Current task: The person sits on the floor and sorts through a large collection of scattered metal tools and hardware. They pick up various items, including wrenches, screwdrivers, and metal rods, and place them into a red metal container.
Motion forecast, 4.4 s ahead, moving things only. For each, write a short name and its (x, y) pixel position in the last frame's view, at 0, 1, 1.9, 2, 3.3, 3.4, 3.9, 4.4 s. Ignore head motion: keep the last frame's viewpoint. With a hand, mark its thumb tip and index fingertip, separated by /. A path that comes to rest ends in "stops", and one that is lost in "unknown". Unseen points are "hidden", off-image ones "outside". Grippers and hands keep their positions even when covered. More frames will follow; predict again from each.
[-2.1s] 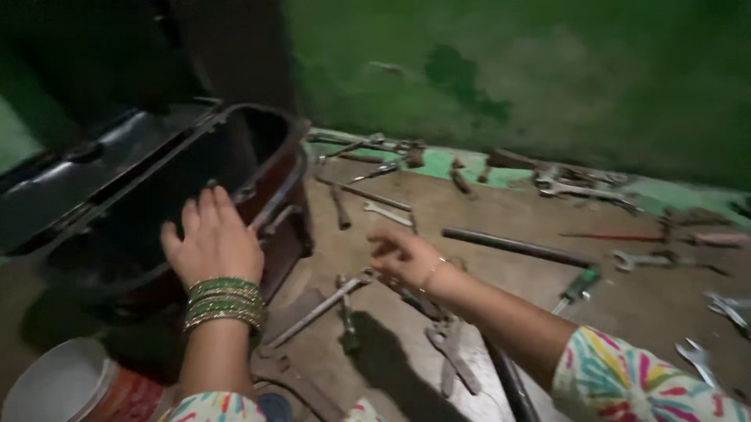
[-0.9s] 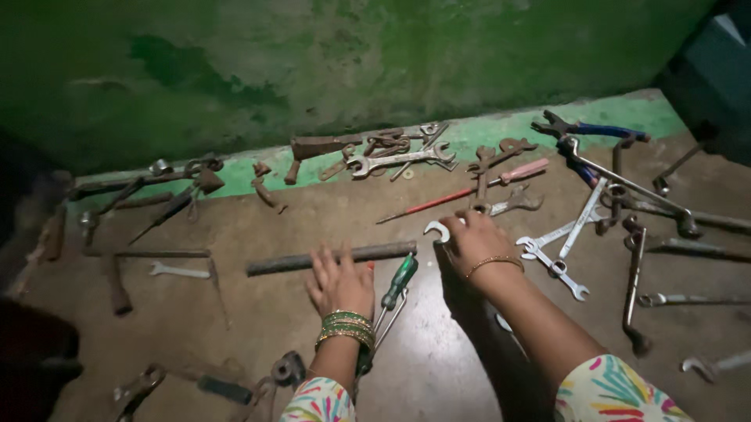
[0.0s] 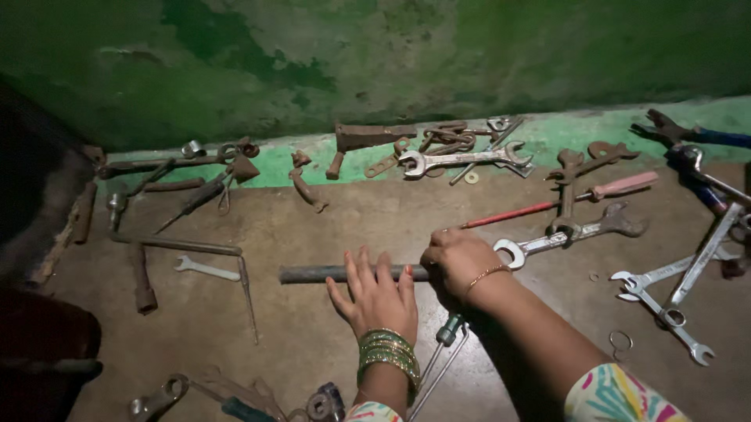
dark grey metal pipe: (352, 274) (369, 272) (320, 411) outside hidden hidden hidden outside
large silver double-ended spanner: (465, 158) (430, 165) (425, 359) (426, 379) hidden hidden hidden (385, 405)
rusty wedge-shaped tool: (373, 136) (373, 136) (373, 136) (373, 136) (369, 126) (366, 129) (382, 169) (374, 290)
silver clamp with rod: (499, 127) (499, 127) (487, 312) (493, 324) hidden hidden hidden (507, 322)
flat rusty link plate: (383, 164) (383, 164) (383, 164) (383, 164) (383, 150) (378, 151) (379, 217) (380, 295)
left hand: (407, 271)/(383, 256) (398, 252)/(388, 211) (398, 402)/(377, 331) (395, 421)/(374, 349) (393, 171)/(356, 118) (384, 165)/(350, 126) (379, 185)/(372, 169) (365, 295)/(360, 280)
right hand: (441, 273)/(431, 266) (418, 194)/(423, 124) (380, 388)/(380, 313) (376, 409)/(376, 330) (427, 162)/(441, 131) (419, 168)/(424, 138) (397, 202)/(397, 164) (400, 322)/(386, 273)

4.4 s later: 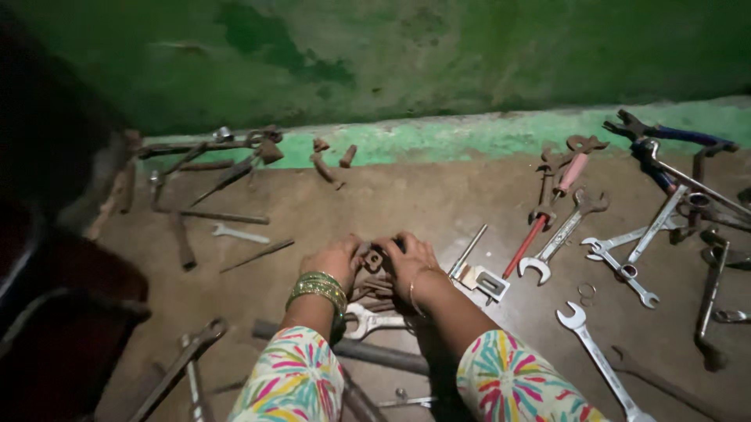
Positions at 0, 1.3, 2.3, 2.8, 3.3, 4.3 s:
L-shaped socket wrench: (209, 215) (209, 215) (219, 250) (223, 296) (222, 283) (232, 163)
small silver spanner: (241, 234) (241, 234) (227, 263) (226, 317) stops
rusty wedge-shaped tool: (366, 250) (325, 322) stops
thin rusty file: (258, 254) (262, 238) hidden hidden hidden hidden
flat rusty link plate: (373, 260) (342, 306) hidden hidden hidden hidden
left hand: (360, 258)/(356, 247) (296, 248)/(262, 202) (318, 280)/(297, 254) (288, 329)/(294, 314) (226, 310)/(219, 300) (234, 307)/(200, 257)
right hand: (389, 282)/(378, 241) (316, 217)/(327, 156) (317, 271)/(302, 245) (313, 340)/(302, 313) (275, 325)/(286, 304) (254, 187)/(262, 186)

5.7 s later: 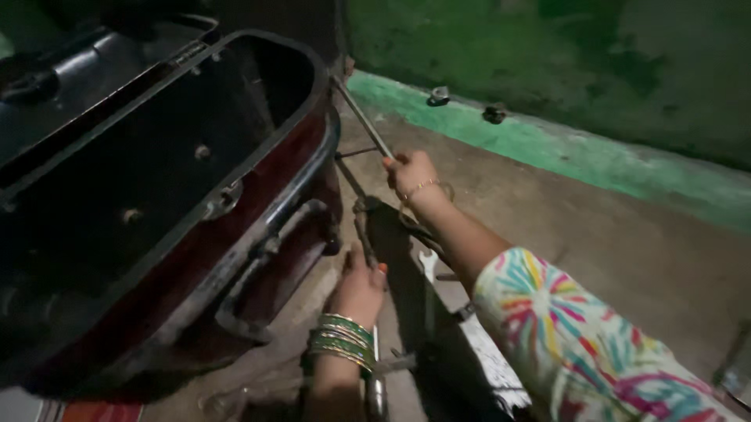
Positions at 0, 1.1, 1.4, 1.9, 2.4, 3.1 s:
L-shaped socket wrench: (364, 121) (409, 123) (419, 194) (522, 241) (465, 99) (545, 192)
rusty tubular socket spanner: (366, 238) (363, 242) (366, 239) (419, 262) (426, 267) (426, 267)
left hand: (381, 271)/(354, 247) (393, 275)/(362, 252) (388, 277)/(370, 266) (420, 311)/(433, 267) (406, 304)/(400, 267) (404, 301)/(400, 267)
right hand: (384, 161)/(388, 172) (424, 158)/(427, 159) (458, 237)/(457, 227) (600, 288)/(591, 274) (488, 133)/(495, 128) (593, 233)/(587, 244)

